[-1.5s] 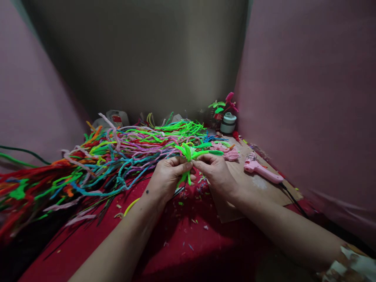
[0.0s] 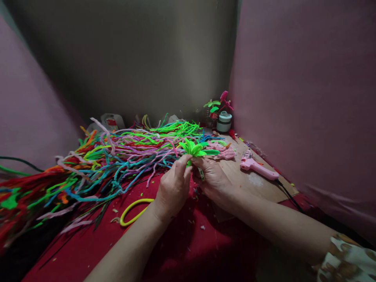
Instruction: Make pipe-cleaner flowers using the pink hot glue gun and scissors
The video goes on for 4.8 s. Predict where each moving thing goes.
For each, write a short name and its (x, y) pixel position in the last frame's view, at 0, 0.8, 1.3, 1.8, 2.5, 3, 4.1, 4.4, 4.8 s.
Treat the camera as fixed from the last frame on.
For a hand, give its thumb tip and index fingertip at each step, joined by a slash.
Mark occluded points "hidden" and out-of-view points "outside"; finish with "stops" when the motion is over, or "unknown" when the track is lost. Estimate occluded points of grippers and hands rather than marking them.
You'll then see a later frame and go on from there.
green pipe-cleaner flower: (193, 150) (194, 150) (193, 151) (194, 151) (197, 148) (201, 144) stops
left hand: (192, 171)/(191, 157) (189, 162)/(189, 158) (189, 165)/(187, 161) (189, 163)/(189, 166) (193, 165)/(188, 159) (191, 167)/(192, 170) (193, 169)/(194, 176) (192, 170)/(195, 177) (193, 171)/(196, 180)
right hand: (192, 159)/(195, 158) (191, 158)/(191, 165) (190, 160)/(190, 161) (188, 160)/(193, 163) (194, 156)/(197, 157) (200, 153)/(203, 153) (199, 153)/(202, 154) (201, 153)/(205, 156) (203, 153)/(206, 156)

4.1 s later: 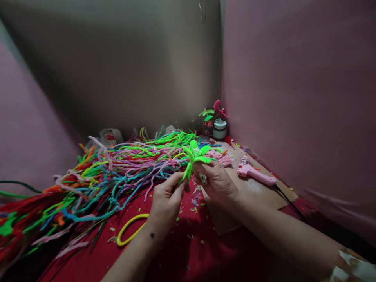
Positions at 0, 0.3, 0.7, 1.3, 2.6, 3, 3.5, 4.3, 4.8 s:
green pipe-cleaner flower: (195, 156) (195, 156) (197, 156) (196, 157) (192, 155) (188, 158) (185, 162) (179, 165) (179, 160)
left hand: (189, 181)/(190, 188) (188, 182)/(191, 189) (189, 183)/(192, 192) (188, 183)/(192, 192) (190, 177)/(184, 163) (183, 175)/(183, 175) (177, 179)/(181, 183) (179, 180)/(177, 196) (178, 177)/(181, 181)
right hand: (192, 166)/(195, 166) (194, 165)/(198, 167) (195, 166)/(199, 168) (196, 166)/(198, 167) (189, 166)/(192, 164) (187, 168)/(183, 166) (182, 171)/(179, 176) (180, 175)/(179, 178) (177, 169)/(175, 176)

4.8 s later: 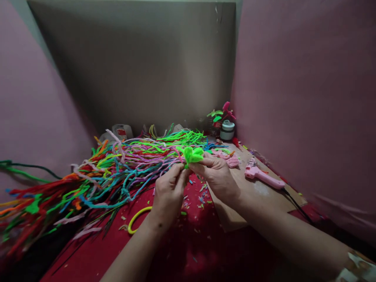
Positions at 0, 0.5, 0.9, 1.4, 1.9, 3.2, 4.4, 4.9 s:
green pipe-cleaner flower: (192, 156) (189, 157) (220, 129) (203, 146) (194, 157) (192, 162) (191, 173) (195, 170)
left hand: (189, 172)/(191, 176) (190, 170)/(189, 180) (189, 172)/(180, 183) (176, 161)/(177, 157) (187, 171)/(191, 163) (185, 172)/(184, 164) (188, 157)/(184, 156) (180, 164)/(181, 168)
right hand: (190, 164)/(187, 170) (189, 167)/(190, 173) (217, 133)/(215, 132) (201, 154)/(201, 156) (189, 167)/(188, 169) (190, 173)/(192, 176) (191, 180)/(191, 180) (194, 180)/(192, 174)

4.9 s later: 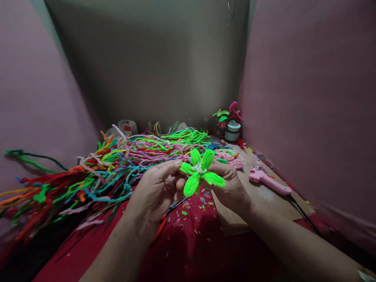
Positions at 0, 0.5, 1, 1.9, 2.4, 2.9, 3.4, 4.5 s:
green pipe-cleaner flower: (199, 171) (196, 194) (199, 193) (198, 171) (200, 164) (199, 165) (196, 172) (195, 166)
left hand: (184, 164)/(184, 167) (209, 176)/(204, 184) (189, 159)/(191, 164) (195, 186)/(189, 199) (184, 166)/(187, 173) (198, 180)/(202, 184) (191, 185)/(194, 190) (193, 177)/(191, 192)
right hand: (197, 181)/(196, 175) (199, 204)/(202, 210) (201, 202)/(199, 206) (199, 182)/(194, 173) (199, 168)/(201, 171) (199, 171)/(204, 182) (197, 185)/(197, 178) (195, 179)/(196, 177)

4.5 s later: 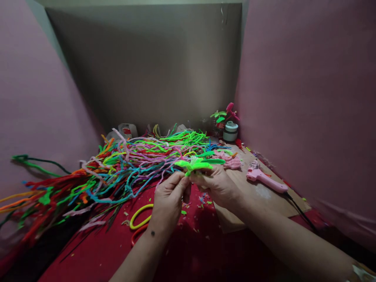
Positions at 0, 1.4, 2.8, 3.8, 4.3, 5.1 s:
green pipe-cleaner flower: (192, 166) (189, 188) (190, 191) (193, 183) (193, 175) (195, 168)
left hand: (190, 177)/(189, 191) (170, 175)/(169, 170) (183, 182)/(177, 191) (188, 195)/(188, 198) (189, 206)/(206, 193) (194, 182)/(197, 190)
right hand: (191, 178)/(193, 177) (191, 192)/(190, 193) (191, 195)/(191, 202) (193, 187)/(193, 193) (199, 178)/(196, 184) (194, 176)/(193, 173)

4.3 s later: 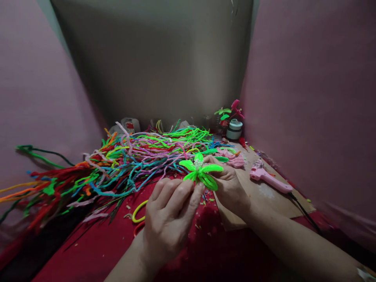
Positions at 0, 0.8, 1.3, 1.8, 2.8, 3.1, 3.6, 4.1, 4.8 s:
green pipe-cleaner flower: (198, 171) (200, 164) (196, 163) (197, 156) (191, 138) (191, 141) (198, 150) (194, 156) (194, 160)
left hand: (193, 202)/(211, 189) (198, 179)/(201, 187) (196, 172)/(192, 188) (202, 174)/(198, 176) (192, 152)/(191, 158) (195, 153)/(191, 161) (202, 161)/(198, 171) (183, 156)/(185, 168) (196, 170)/(189, 174)
right hand: (204, 175)/(201, 180) (199, 172)/(198, 170) (199, 170)/(198, 172) (198, 164)/(198, 164) (190, 149)/(190, 147) (194, 150)/(195, 153) (196, 157)/(194, 164) (195, 162)/(196, 164) (197, 165)/(195, 169)

